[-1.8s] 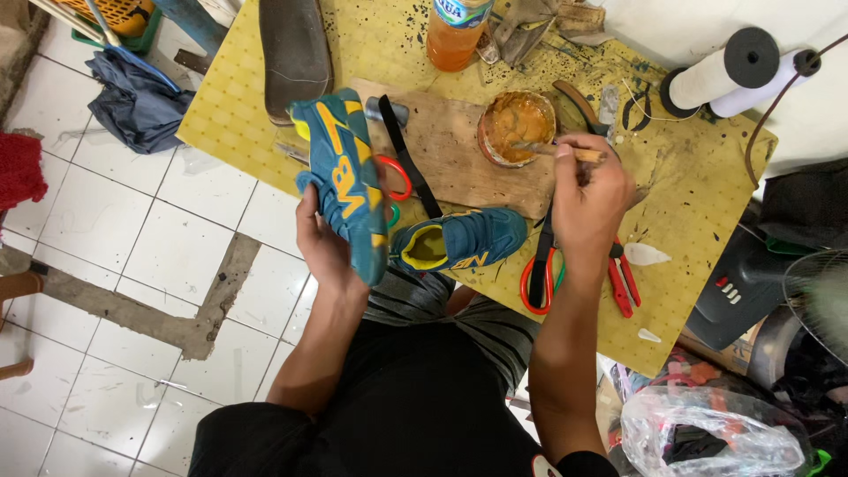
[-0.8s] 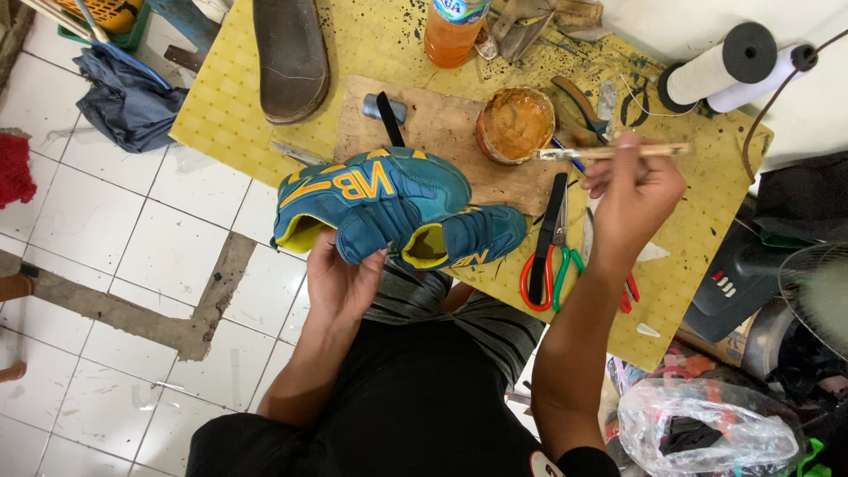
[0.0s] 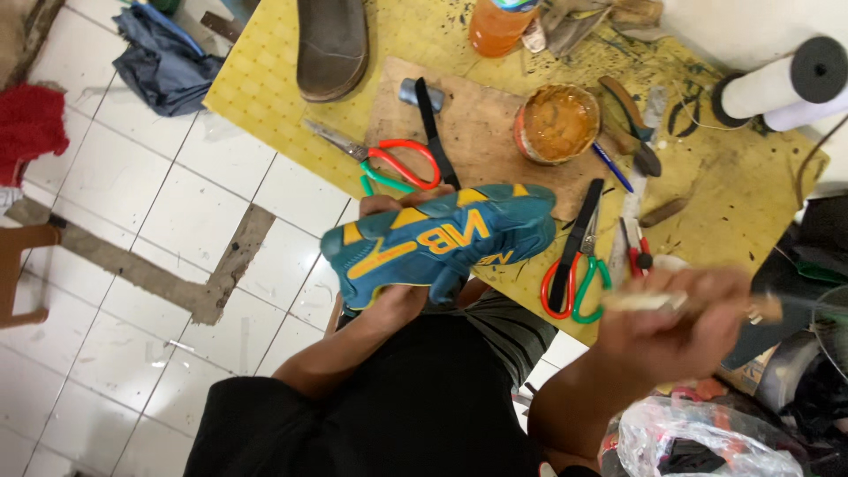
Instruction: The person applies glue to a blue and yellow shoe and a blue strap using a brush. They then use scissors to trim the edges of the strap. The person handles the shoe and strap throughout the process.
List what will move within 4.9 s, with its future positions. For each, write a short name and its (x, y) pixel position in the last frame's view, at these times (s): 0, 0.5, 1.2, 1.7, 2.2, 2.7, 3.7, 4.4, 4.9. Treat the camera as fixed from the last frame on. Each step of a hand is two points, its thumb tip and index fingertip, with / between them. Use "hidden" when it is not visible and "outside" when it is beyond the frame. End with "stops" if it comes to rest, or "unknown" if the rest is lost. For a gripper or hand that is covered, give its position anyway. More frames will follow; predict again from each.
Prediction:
blue and yellow sneaker: (437, 242) (440, 267) (441, 275) stops
wooden-handled glue brush: (689, 305) (545, 392) (551, 395) (551, 400) (553, 400) (558, 401) (552, 400) (555, 402) (559, 404)
left hand: (414, 259)/(402, 219) (418, 306)/(404, 254) (405, 334)/(404, 257) (400, 348)/(406, 260) (408, 327)/(407, 260) (407, 328)/(405, 258) (405, 333)/(407, 258) (406, 340)/(408, 261) (392, 327)/(407, 262)
right hand: (724, 308)/(692, 310) (542, 413)/(549, 387) (546, 411)/(554, 390) (538, 406)/(550, 392) (543, 413)/(552, 393) (551, 418)/(556, 394) (541, 412)/(548, 395) (544, 415)/(556, 397) (549, 413)/(559, 395)

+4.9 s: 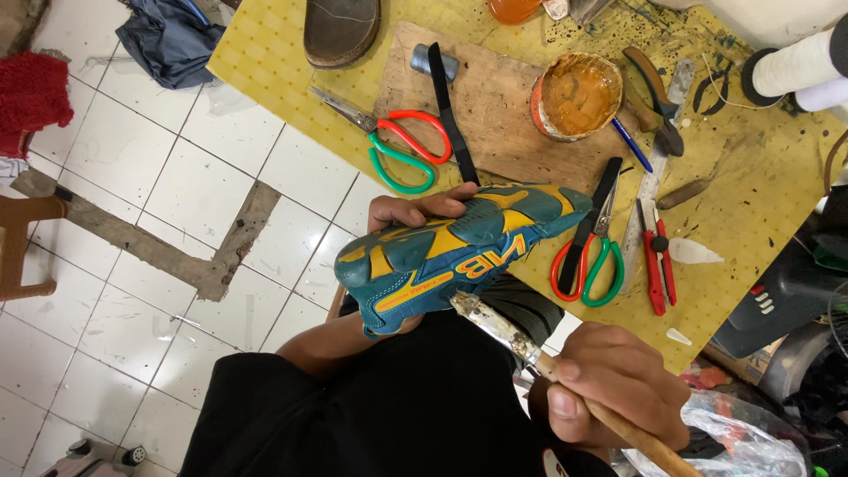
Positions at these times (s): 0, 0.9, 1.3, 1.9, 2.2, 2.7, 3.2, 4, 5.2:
blue and yellow sneaker: (456, 253) (455, 252) (452, 252) (454, 252) (452, 248) (356, 78) (364, 25) (361, 39) (361, 39)
wooden-handled glue brush: (572, 384) (568, 382) (585, 384) (590, 369) (606, 366) (722, 343) (685, 344) (628, 135) (720, 213)
blue velcro strap with black back: (449, 117) (449, 117) (449, 117) (449, 117) (449, 117) (449, 117) (449, 117) (455, 117) (471, 237)
left hand: (401, 300)/(417, 233) (404, 318)/(419, 233) (412, 295)/(417, 234) (410, 309)/(417, 235) (424, 274)/(415, 230) (310, 110)/(322, 110) (330, 20)/outside (450, 176)/(479, 163) (520, 251)/(530, 240)
right hand: (562, 393)/(572, 375) (556, 388)/(566, 372) (570, 401)/(580, 369) (569, 382)/(583, 347) (605, 392)/(619, 353) (770, 385)/(745, 346) (700, 359)/(699, 345) (620, 141)/(617, 122) (749, 230)/(736, 218)

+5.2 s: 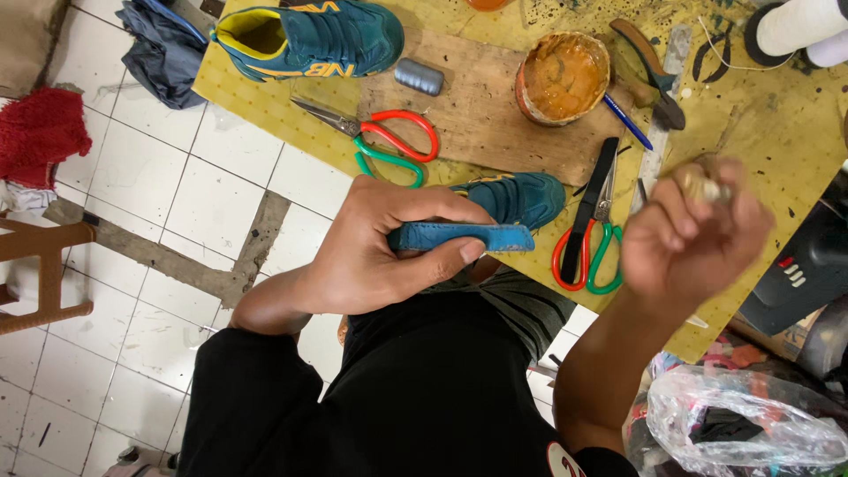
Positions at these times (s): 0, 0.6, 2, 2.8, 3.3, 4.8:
wooden-handled glue brush: (709, 189) (666, 338) (652, 350) (662, 355) (621, 374) (711, 296)
blue velcro strap with black back: (444, 237) (452, 250) (437, 253) (430, 251) (429, 252) (455, 114)
left hand: (483, 250)/(494, 238) (497, 274)/(501, 257) (481, 273)/(479, 270) (469, 271)/(478, 268) (472, 275)/(478, 274) (462, 120)/(463, 121)
right hand: (742, 204)/(725, 194) (642, 341)/(644, 319) (621, 349)/(633, 330) (623, 346)/(631, 342) (582, 368)/(597, 346) (699, 287)/(693, 285)

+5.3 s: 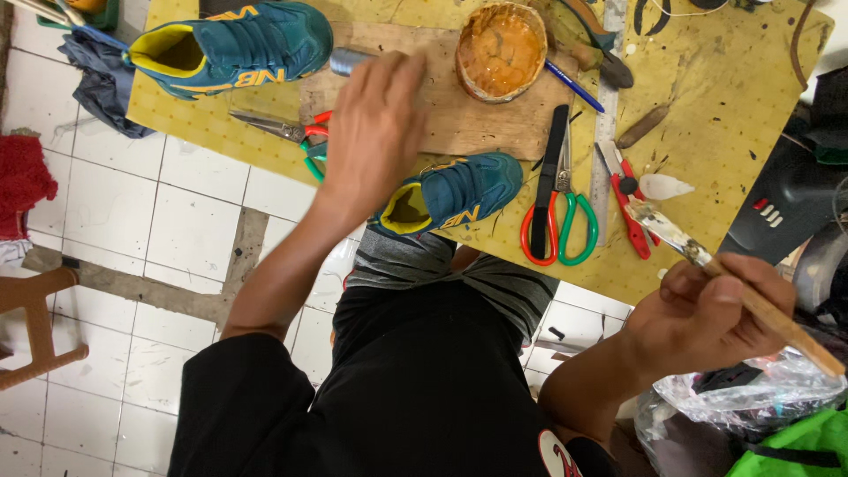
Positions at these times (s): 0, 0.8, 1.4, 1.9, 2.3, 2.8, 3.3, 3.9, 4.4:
wooden-handled glue brush: (733, 285) (559, 90) (611, 80) (627, 100) (627, 117) (625, 185) (595, 282) (586, 291) (602, 294)
blue velcro strap with black back: (547, 180) (545, 194) (441, 258) (420, 243) (365, 201) (349, 195) (358, 216) (358, 212) (370, 204)
left hand: (418, 108)/(420, 62) (513, 242)/(525, 242) (448, 237)/(453, 224) (398, 215)/(419, 204) (316, 181)/(327, 138) (327, 196)/(288, 162) (351, 225)/(315, 193) (349, 219)/(314, 184) (360, 204)/(338, 165)
right hand: (732, 284)/(729, 278) (545, 97)/(545, 73) (603, 77)/(593, 70) (639, 101)/(619, 97) (656, 130)/(627, 111) (638, 195)/(623, 183) (581, 282)/(590, 266) (568, 285)/(578, 279) (580, 292)/(589, 283)

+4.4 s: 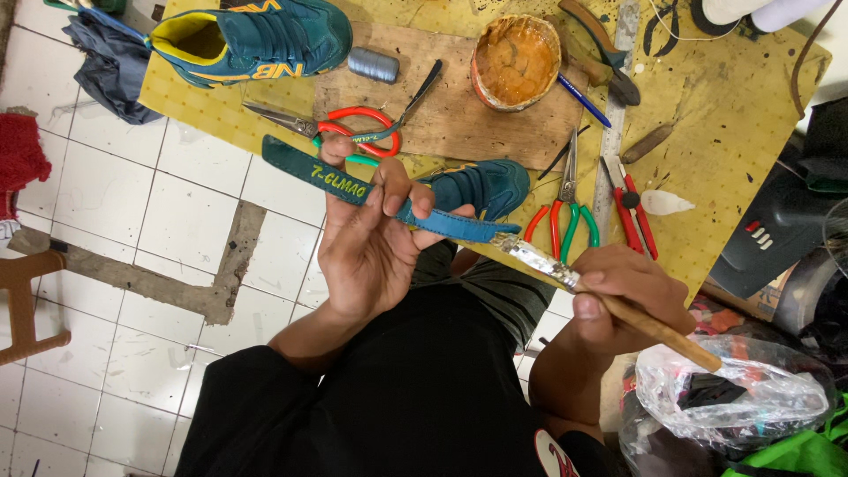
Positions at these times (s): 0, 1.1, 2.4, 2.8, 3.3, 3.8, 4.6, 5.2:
wooden-handled glue brush: (607, 301) (603, 312) (583, 311) (582, 315) (634, 267) (718, 331) (703, 355) (634, 280)
blue velcro strap with black back: (384, 201) (380, 197) (370, 197) (369, 199) (309, 122) (508, 164) (567, 221) (553, 220)
left hand: (378, 200)/(358, 160) (370, 192)/(348, 157) (363, 192)/(339, 156) (364, 195)/(345, 162) (292, 109)/(298, 95) (512, 170)/(509, 159) (548, 265)/(532, 208) (448, 244)/(437, 220)
right hand: (585, 298)/(594, 290) (583, 318)/(595, 304) (560, 302)/(559, 306) (559, 308)/(562, 308) (617, 259)/(620, 252) (721, 342)/(728, 332) (697, 356)/(703, 345) (623, 278)/(633, 266)

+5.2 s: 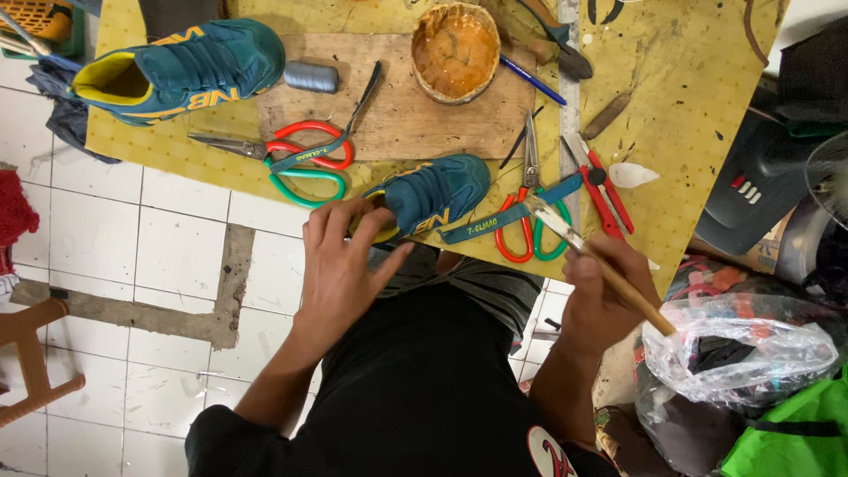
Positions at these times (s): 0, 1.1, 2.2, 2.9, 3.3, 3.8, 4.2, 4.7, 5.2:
blue and yellow sneaker: (419, 197) (372, 190) (351, 202) (349, 207) (344, 204) stops
wooden-handled glue brush: (599, 264) (560, 101) (490, 363) (485, 365) (490, 370) (479, 370) (498, 377) (512, 361) (514, 361)
left hand: (410, 251)/(392, 229) (369, 279)/(373, 211) (439, 272)/(409, 282) stops
right hand: (587, 263)/(597, 249) (548, 89)/(538, 92) (464, 353)/(467, 340) (461, 350)/(464, 337) (463, 358)/(466, 343) (457, 357)/(456, 349) (466, 365)/(473, 350) (482, 352)/(489, 332) (480, 349)/(484, 335)

